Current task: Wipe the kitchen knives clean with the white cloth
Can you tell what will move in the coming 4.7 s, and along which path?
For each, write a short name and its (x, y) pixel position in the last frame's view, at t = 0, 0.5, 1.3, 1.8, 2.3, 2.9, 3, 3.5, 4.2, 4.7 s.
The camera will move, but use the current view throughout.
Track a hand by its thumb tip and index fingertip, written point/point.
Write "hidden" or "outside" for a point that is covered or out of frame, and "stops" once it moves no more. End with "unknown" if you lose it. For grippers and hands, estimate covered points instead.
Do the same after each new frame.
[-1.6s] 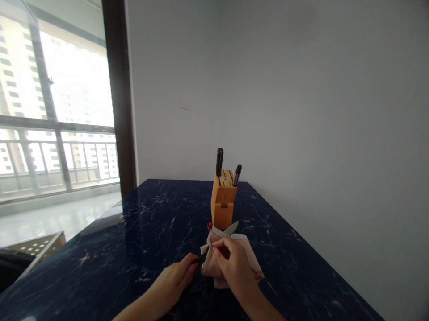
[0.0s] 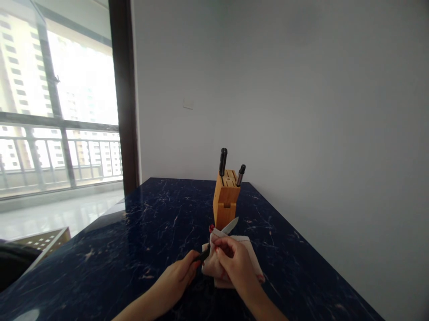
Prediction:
small black-handled knife: (210, 247) (211, 247) (211, 239) (204, 236) (210, 247) stops
left hand: (198, 262)/(202, 266) (199, 262)/(202, 268) (198, 257)/(196, 268) (196, 254)/(190, 254) (199, 266)/(200, 264) stops
right hand: (220, 248)/(215, 244) (221, 250)/(214, 241) (222, 251)/(215, 245) (224, 250)/(220, 245) (227, 244)/(222, 239) (221, 245)/(216, 240) (220, 246)/(215, 238) (224, 241)/(224, 236) (224, 239)/(221, 238) (223, 241)/(219, 240)

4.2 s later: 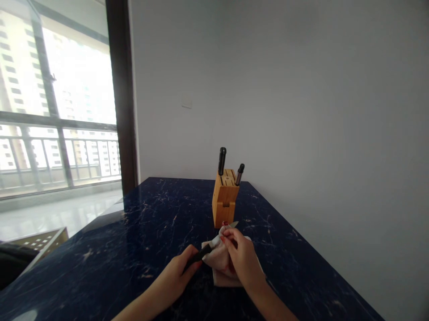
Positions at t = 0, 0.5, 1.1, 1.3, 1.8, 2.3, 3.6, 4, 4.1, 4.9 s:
right hand: (223, 238)/(220, 237) (222, 240)/(218, 239) (237, 224)/(235, 223) (236, 225)/(235, 225) (218, 243)/(215, 243) (216, 246)/(211, 247) stops

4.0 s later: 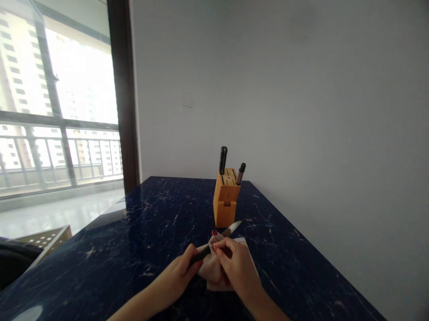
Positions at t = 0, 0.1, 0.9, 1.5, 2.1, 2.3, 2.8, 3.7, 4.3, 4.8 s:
small black-handled knife: (211, 247) (211, 245) (210, 245) (210, 243) (195, 224) (202, 230) (193, 219) (182, 238) stops
left hand: (201, 262)/(202, 260) (201, 261)/(200, 263) (201, 260)/(201, 263) (201, 259)/(200, 261) (195, 243)/(195, 246) (198, 248)/(201, 246) (192, 241)/(195, 232) (198, 246)/(195, 247) (182, 234)/(182, 250) (187, 235)/(186, 248)
right hand: (218, 249)/(212, 249) (217, 249)/(212, 249) (218, 248)/(212, 249) (218, 248)/(213, 248) (218, 245)/(215, 243) (218, 244)/(215, 239) (217, 246)/(214, 240) (209, 257)/(207, 255) (217, 242)/(216, 244) (223, 236)/(221, 239)

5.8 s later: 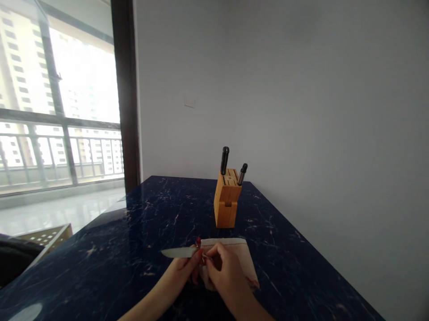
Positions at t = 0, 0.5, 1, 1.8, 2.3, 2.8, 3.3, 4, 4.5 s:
small black-handled knife: (193, 252) (194, 254) (194, 256) (195, 254) (194, 252) (183, 240) (183, 241) (192, 223) (182, 233)
left hand: (204, 251)/(203, 266) (203, 253)/(204, 265) (204, 255)/(204, 265) (202, 253)/(202, 265) (201, 251)/(200, 266) (188, 236)/(188, 254) (186, 235)/(187, 255) (187, 232)/(190, 228) (180, 228)/(186, 227)
right hand: (210, 260)/(208, 259) (210, 258)/(207, 258) (211, 255)/(207, 249) (214, 251)/(210, 249) (214, 250)/(211, 249) (220, 247)/(218, 247) (220, 255)/(212, 244) (221, 241)/(217, 247) (218, 247)/(215, 253)

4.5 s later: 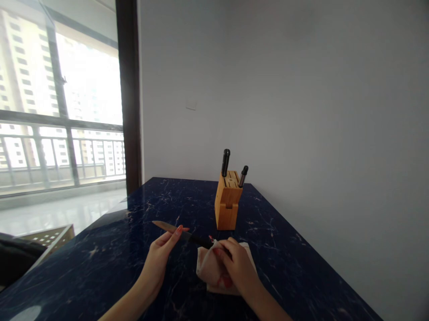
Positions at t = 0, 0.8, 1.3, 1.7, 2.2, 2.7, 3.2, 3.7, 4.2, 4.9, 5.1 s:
small black-handled knife: (184, 235) (197, 246) (197, 247) (194, 245) (195, 248) (192, 243) (183, 236) (183, 232) (211, 212) (253, 174) (254, 173)
left hand: (181, 229)/(187, 228) (197, 243)/(201, 243) (200, 243)/(203, 245) (194, 237)/(196, 241) (202, 246)/(207, 247) (192, 236)/(194, 238) (180, 230)/(183, 229) (173, 230)/(176, 226) (184, 230)/(194, 237) (173, 231)/(175, 242) (174, 232)/(175, 243)
right hand: (219, 249)/(216, 255) (215, 254)/(212, 255) (214, 251)/(212, 256) (218, 251)/(214, 254) (212, 253)/(208, 254) (220, 251)/(214, 254) (223, 250)/(217, 253) (211, 253)/(215, 230) (234, 212)/(231, 205) (277, 168)/(273, 166) (276, 165)/(273, 163)

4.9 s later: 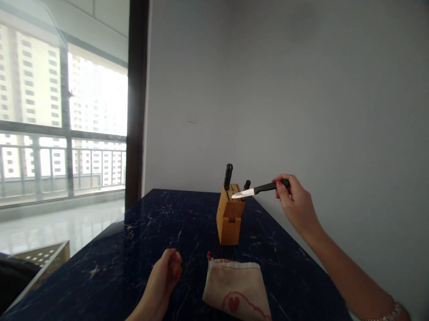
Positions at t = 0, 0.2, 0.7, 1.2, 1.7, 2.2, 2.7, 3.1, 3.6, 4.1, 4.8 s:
small black-handled knife: (257, 190) (258, 189) (256, 187) (252, 187) (249, 189) (248, 190) (242, 193) stops
broad knife with steel and black handle: (246, 187) (246, 187) (246, 187) (246, 187) (246, 187) (246, 187) (246, 187) (246, 187) (245, 193) (273, 165) (229, 234)
left hand: (178, 247)/(181, 259) (179, 249)/(181, 261) (180, 247)/(182, 259) (182, 248)/(184, 260) (182, 248)/(184, 260) (182, 248)/(184, 260) (183, 248)/(185, 261) (186, 248)/(187, 262) (188, 249)/(190, 264) (188, 252)/(190, 263) (210, 266)/(218, 288)
right hand: (279, 184)/(275, 182) (278, 181)/(275, 179) (274, 177)/(270, 175) (266, 177)/(262, 176) (265, 179)/(260, 178) (262, 181)/(256, 180) (245, 178)/(244, 173) (249, 175)/(248, 171) (244, 188)/(245, 190) (290, 148)/(285, 145) (245, 241)/(248, 241)

